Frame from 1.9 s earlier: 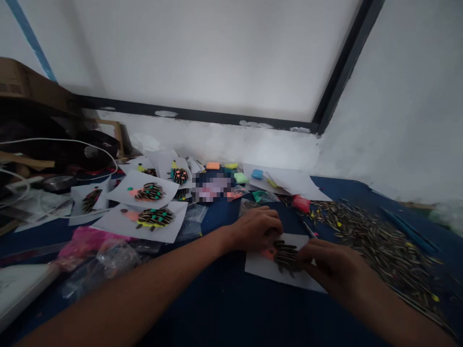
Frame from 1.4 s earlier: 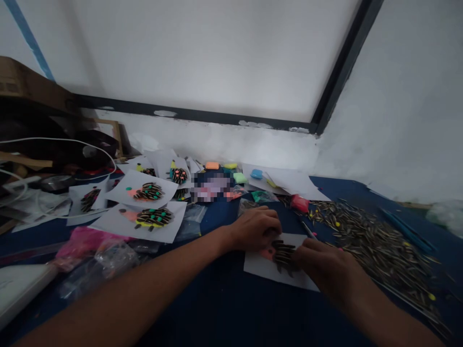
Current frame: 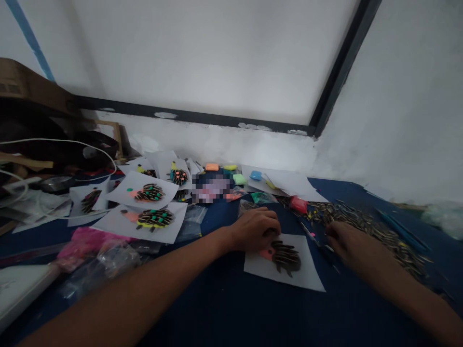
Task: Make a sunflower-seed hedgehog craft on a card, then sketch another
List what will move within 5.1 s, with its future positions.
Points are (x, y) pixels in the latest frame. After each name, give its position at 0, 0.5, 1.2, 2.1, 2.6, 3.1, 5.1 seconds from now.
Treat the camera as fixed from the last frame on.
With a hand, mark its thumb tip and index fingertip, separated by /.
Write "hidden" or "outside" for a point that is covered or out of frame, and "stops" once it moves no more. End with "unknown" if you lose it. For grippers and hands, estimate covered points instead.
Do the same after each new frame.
striped sunflower seed: hidden (304, 252) (294, 263) (290, 263) hidden hidden hidden
right hand: (328, 236)/(327, 241) (305, 248)/(308, 258) (299, 263)/(300, 273) (295, 261)/(295, 276) (295, 262)/(295, 273) unknown

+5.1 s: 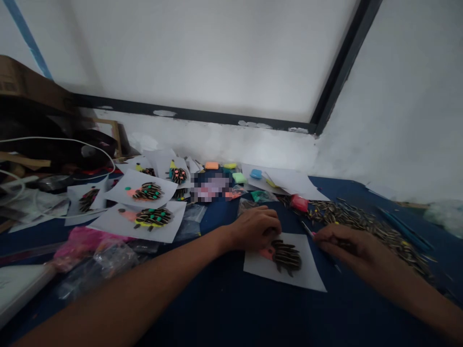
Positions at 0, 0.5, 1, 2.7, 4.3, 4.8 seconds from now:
striped sunflower seed: hidden hidden hidden hidden (327, 228) (311, 248)

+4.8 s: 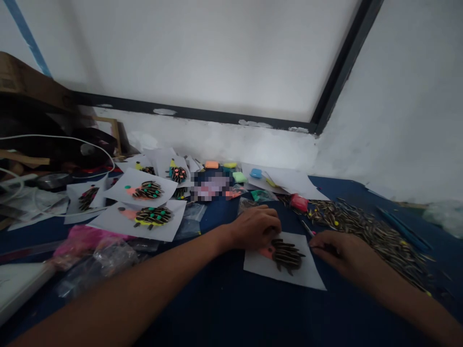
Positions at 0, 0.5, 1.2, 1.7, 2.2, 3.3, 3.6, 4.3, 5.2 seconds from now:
striped sunflower seed: (311, 247) (307, 261) (302, 258) (301, 259) (303, 259) (303, 259) hidden hidden hidden
right hand: (314, 246)/(309, 251) (313, 261)/(310, 265) (309, 258)/(300, 263) (305, 254)/(300, 268) (320, 239)/(321, 250) unknown

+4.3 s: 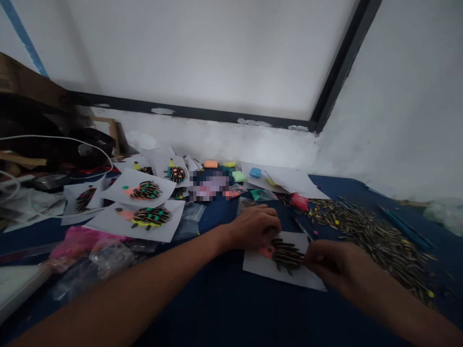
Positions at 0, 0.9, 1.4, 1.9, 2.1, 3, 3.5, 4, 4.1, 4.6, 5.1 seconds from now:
white card with seed hedgehog: (282, 258) (282, 258) (282, 258) (282, 258) (282, 258) (284, 259) (289, 265) (289, 267) (290, 267) (287, 269) (285, 268)
left hand: (273, 229)/(278, 235) (274, 230)/(278, 236) (272, 229)/(278, 234) (269, 223)/(279, 228) (271, 226)/(280, 231) (272, 235)/(274, 235) (279, 231)/(283, 235) (280, 232)/(285, 236) stops
right hand: (308, 262)/(305, 270) (344, 235)/(338, 237) unknown

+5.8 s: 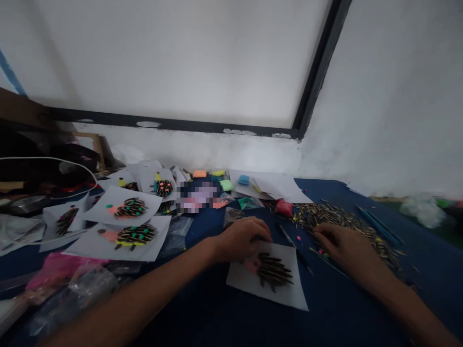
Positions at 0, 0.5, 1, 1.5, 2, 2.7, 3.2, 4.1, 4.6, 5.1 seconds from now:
striped sunflower seed: hidden hidden hidden hidden hidden hidden (300, 241) (289, 274) (283, 273) (281, 272)
left hand: (253, 240)/(271, 247) (263, 243)/(272, 249) (259, 242)/(271, 249) (265, 243)/(270, 248) (261, 238)/(262, 244) stops
right hand: (316, 232)/(316, 242) (330, 235)/(324, 237) (322, 239)/(318, 242) (335, 230)/(332, 236) (328, 231)/(320, 233) (329, 227)/(326, 231) (302, 243)/(297, 246) (299, 274)/(293, 282) (290, 272)/(291, 284) (287, 272)/(291, 288)

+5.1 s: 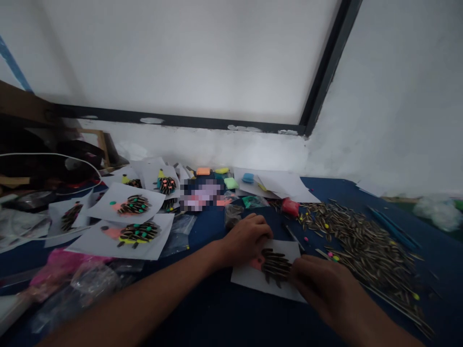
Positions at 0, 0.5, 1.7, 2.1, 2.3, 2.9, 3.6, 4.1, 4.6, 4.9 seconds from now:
dark pen: (298, 242) (298, 242) (298, 242) (298, 242) (298, 242) (298, 242) (313, 259) (300, 242) (291, 238) (313, 239)
left hand: (266, 235)/(271, 242) (266, 235)/(270, 242) (264, 232)/(271, 238) (264, 232)/(271, 238) (257, 220)/(266, 224) (243, 224)/(250, 210) (260, 237)/(265, 233) (262, 238)/(272, 240) (252, 226)/(260, 221) (253, 227)/(260, 223)
right hand: (294, 275)/(299, 292) (296, 276)/(301, 290) (322, 248)/(320, 253) (316, 243)/(306, 244) (322, 239)/(309, 230) (332, 241)/(317, 241) (332, 276)/(327, 277) (323, 242)/(310, 233) (304, 247)/(303, 251) (320, 245)/(318, 249)

